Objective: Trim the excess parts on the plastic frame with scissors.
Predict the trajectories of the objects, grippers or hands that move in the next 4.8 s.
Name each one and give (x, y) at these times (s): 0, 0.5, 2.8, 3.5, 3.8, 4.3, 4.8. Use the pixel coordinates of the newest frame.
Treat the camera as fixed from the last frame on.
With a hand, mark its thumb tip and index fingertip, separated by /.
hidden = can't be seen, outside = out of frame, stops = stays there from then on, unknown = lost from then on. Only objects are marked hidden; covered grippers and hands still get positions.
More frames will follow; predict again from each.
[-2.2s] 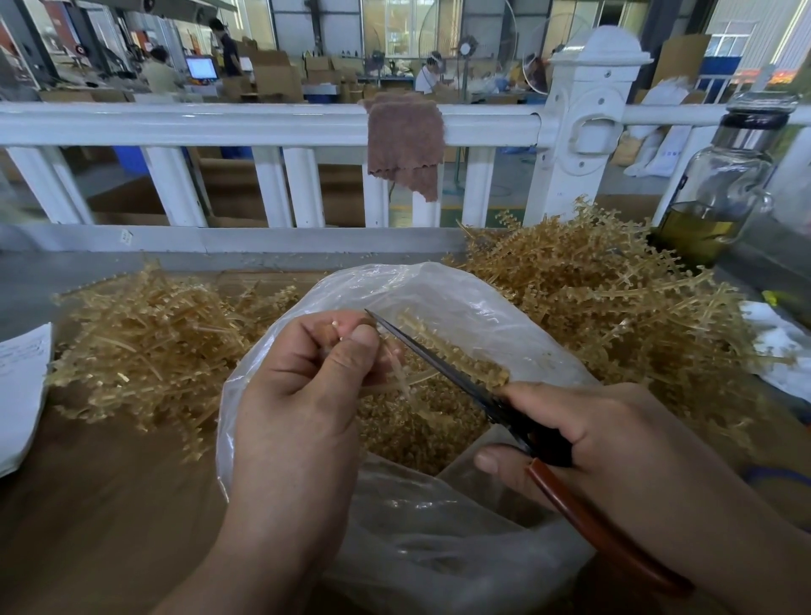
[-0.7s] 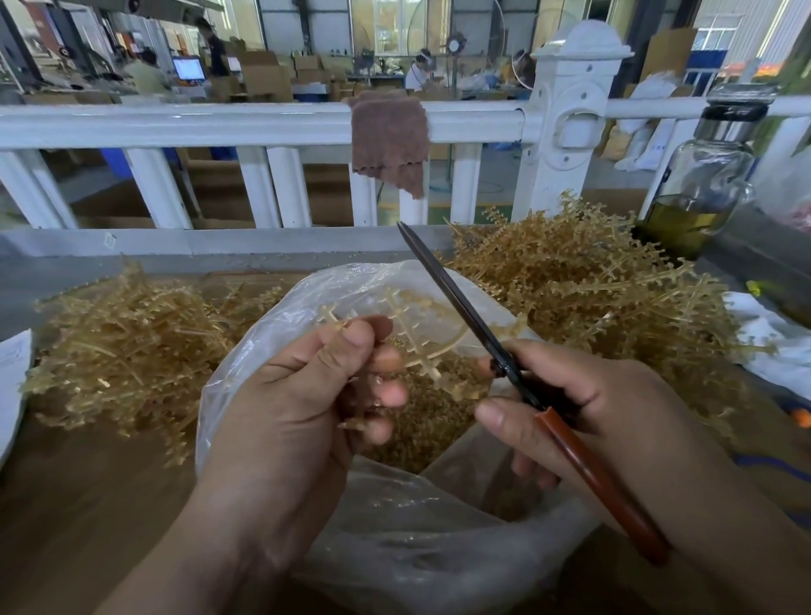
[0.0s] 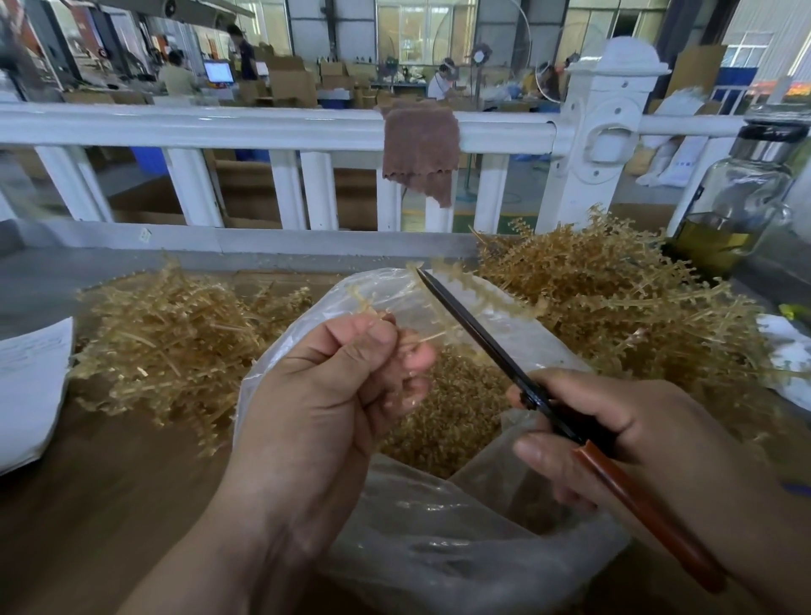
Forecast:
black scissors with red-brown handles: (550, 411) (552, 414) (546, 426) (540, 430) stops
amber branched plastic frame: (431, 327) (428, 317) (390, 273) (398, 281) (403, 284) (397, 282) (395, 283)
left hand: (391, 325)/(397, 331) (403, 342)/(410, 318) (377, 322)/(376, 322) (380, 329)/(372, 322) (376, 326)/(375, 326) (378, 328)/(377, 328) (379, 330)/(376, 333)
right hand: (522, 450)/(491, 396) (524, 448)/(499, 404) (520, 510)/(506, 443) (518, 491)/(518, 437) (515, 482)/(530, 447) (513, 477)/(529, 447) (516, 477)/(538, 452)

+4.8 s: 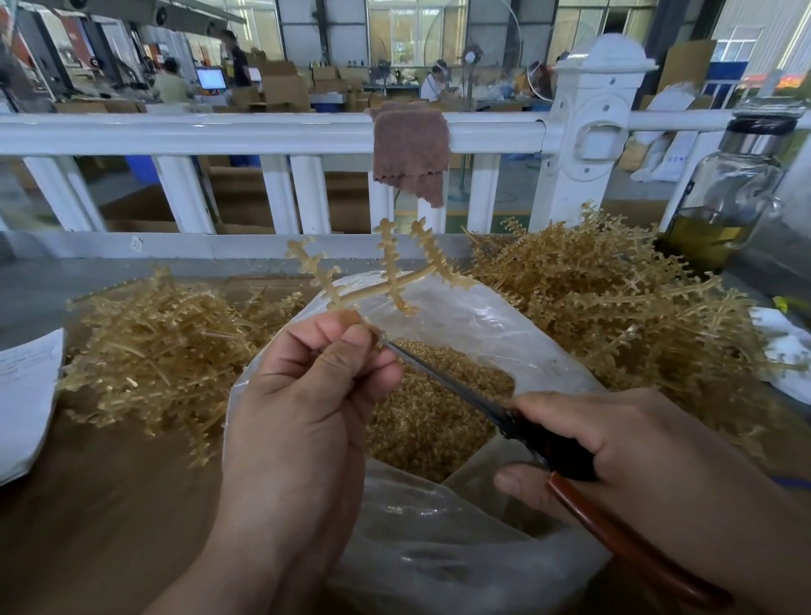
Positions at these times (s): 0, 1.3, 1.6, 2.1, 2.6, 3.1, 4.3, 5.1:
black scissors with red-brown handles: (526, 431) (520, 422) (518, 423) (520, 423) (517, 430) (516, 430) (507, 426) (522, 425)
amber branched plastic frame: (378, 285) (380, 287) (381, 290) (384, 289) (381, 292) (381, 291) (375, 295) (392, 296)
left hand: (364, 332)/(359, 335) (366, 336)/(370, 335) (371, 338)/(374, 338) (373, 335)/(379, 338) (368, 336)/(378, 343) (369, 335)/(377, 341) (359, 330)/(361, 342) (370, 335)/(378, 356)
right hand: (501, 478)/(527, 451) (503, 474)/(502, 429) (494, 468)/(498, 435) (496, 468)/(502, 443) (492, 469)/(523, 463) (489, 471)/(520, 451) (483, 472)/(507, 448) (491, 478)/(517, 449)

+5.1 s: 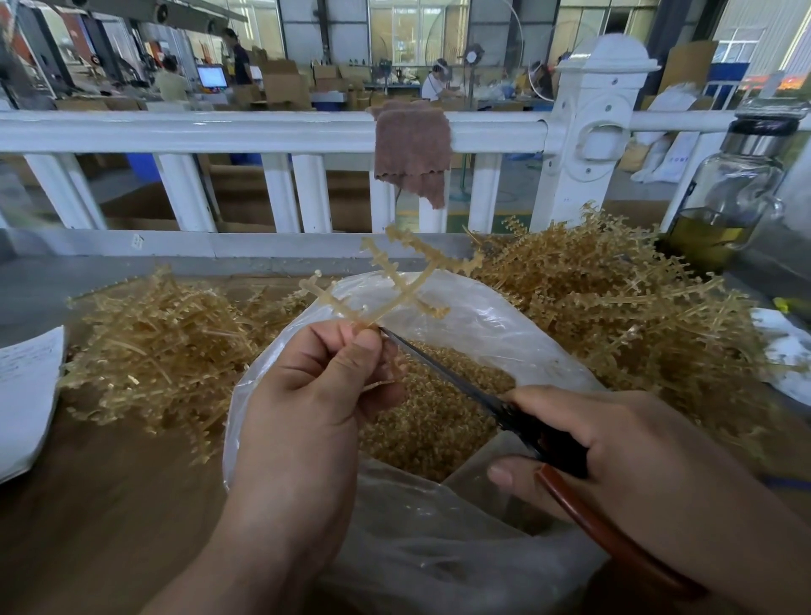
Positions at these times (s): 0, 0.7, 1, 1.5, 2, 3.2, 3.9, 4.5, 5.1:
amber branched plastic frame: (395, 298) (401, 304) (399, 305) (398, 303) (398, 311) (405, 315) (413, 318) stops
left hand: (373, 336)/(381, 357) (379, 339)/(389, 359) (376, 339)/(385, 364) (379, 340)/(387, 362) (375, 340)/(372, 351) (371, 339)/(366, 363) (390, 344)/(385, 366) (390, 345)/(391, 364) (385, 344)/(384, 363)
right hand: (492, 477)/(517, 448) (496, 477)/(502, 434) (488, 478)/(507, 448) (495, 468)/(538, 460) (490, 474)/(534, 461) (506, 480)/(502, 429) (503, 467)/(531, 452) (505, 466)/(521, 445) (498, 478)/(511, 443)

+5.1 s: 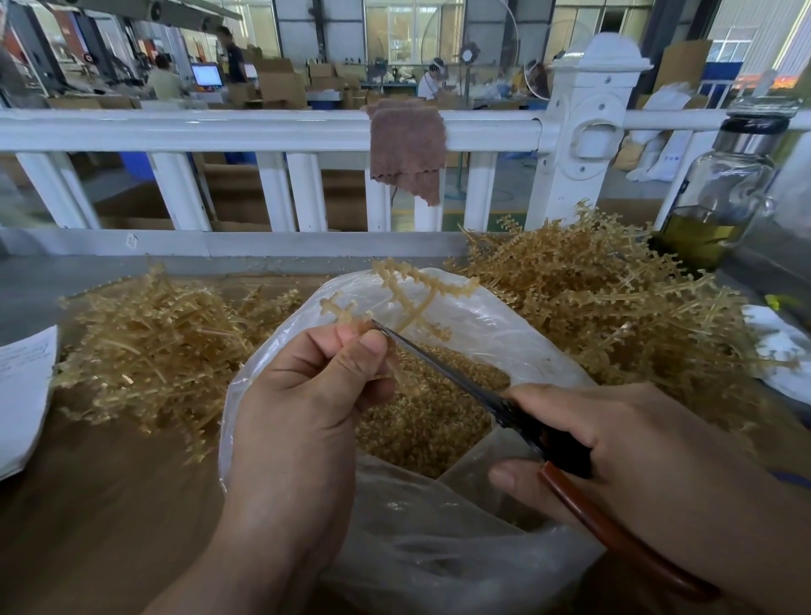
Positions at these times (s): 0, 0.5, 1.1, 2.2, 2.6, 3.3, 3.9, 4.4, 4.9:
amber branched plastic frame: (408, 317) (413, 316) (412, 334) (412, 334) (416, 332) (415, 338) (417, 345) stops
left hand: (380, 341)/(379, 360) (384, 341)/(385, 360) (371, 337)/(374, 356) (361, 329)/(381, 356) (371, 332)/(387, 358) (367, 333)/(384, 363) (363, 336)/(374, 355) (370, 337)/(386, 347) (376, 335)/(385, 359)
right hand: (495, 477)/(508, 441) (505, 463)/(535, 456) (500, 479)/(533, 455) (502, 471)/(505, 434) (499, 465)/(507, 437) (498, 469)/(533, 461) (504, 462)/(524, 441) (497, 467)/(513, 438) (498, 463)/(500, 418)

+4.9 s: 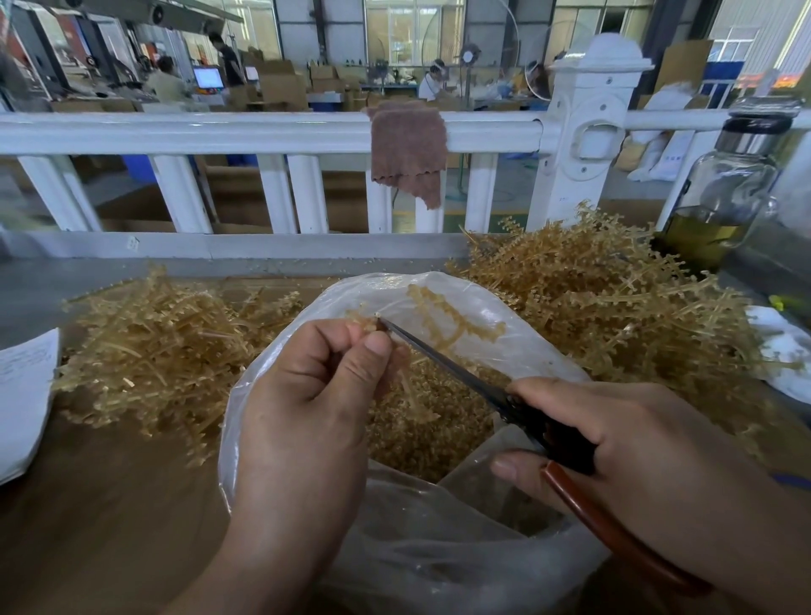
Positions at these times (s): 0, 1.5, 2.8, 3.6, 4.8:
black scissors with red-brown handles: (527, 417) (537, 423) (534, 422) (519, 423) (511, 426)
amber branched plastic frame: (424, 349) (433, 352) (431, 359) (417, 368) (427, 374)
left hand: (379, 336)/(388, 360) (387, 342)/(386, 367) (387, 330)/(402, 363) (368, 331)/(382, 340) (375, 337)/(383, 359)
right hand: (502, 464)/(503, 419) (515, 467)/(526, 445) (507, 461)/(540, 451) (493, 476)/(502, 433) (487, 474)/(509, 445)

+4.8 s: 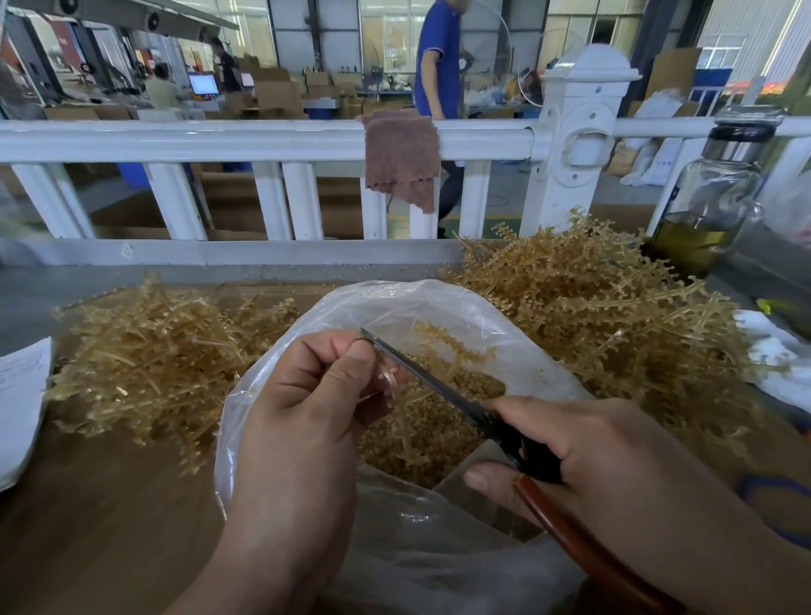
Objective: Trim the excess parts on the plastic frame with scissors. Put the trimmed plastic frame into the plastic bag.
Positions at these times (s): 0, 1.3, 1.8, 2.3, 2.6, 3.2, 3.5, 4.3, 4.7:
black scissors with red-brown handles: (502, 434) (501, 439) (585, 357) (580, 352) (586, 346) (557, 348) (558, 343) (558, 445) (569, 467)
amber branched plastic frame: (419, 383) (420, 382) (412, 392) (448, 402) (498, 428) hidden hidden hidden hidden
left hand: (367, 347)/(376, 368) (365, 345)/(380, 367) (316, 324)/(339, 342) (377, 330)/(403, 356) (485, 452)/(465, 428) (122, 283)/(206, 309) (289, 310)/(296, 314) (432, 412)/(402, 290) (432, 407)/(400, 325)
right hand: (477, 483)/(501, 452) (471, 484)/(492, 452) (581, 351)/(519, 333) (530, 402)/(512, 341) (562, 369)/(523, 323) (554, 354)/(510, 328) (549, 361)/(511, 330) (547, 469)/(536, 432) (553, 475)/(552, 450)

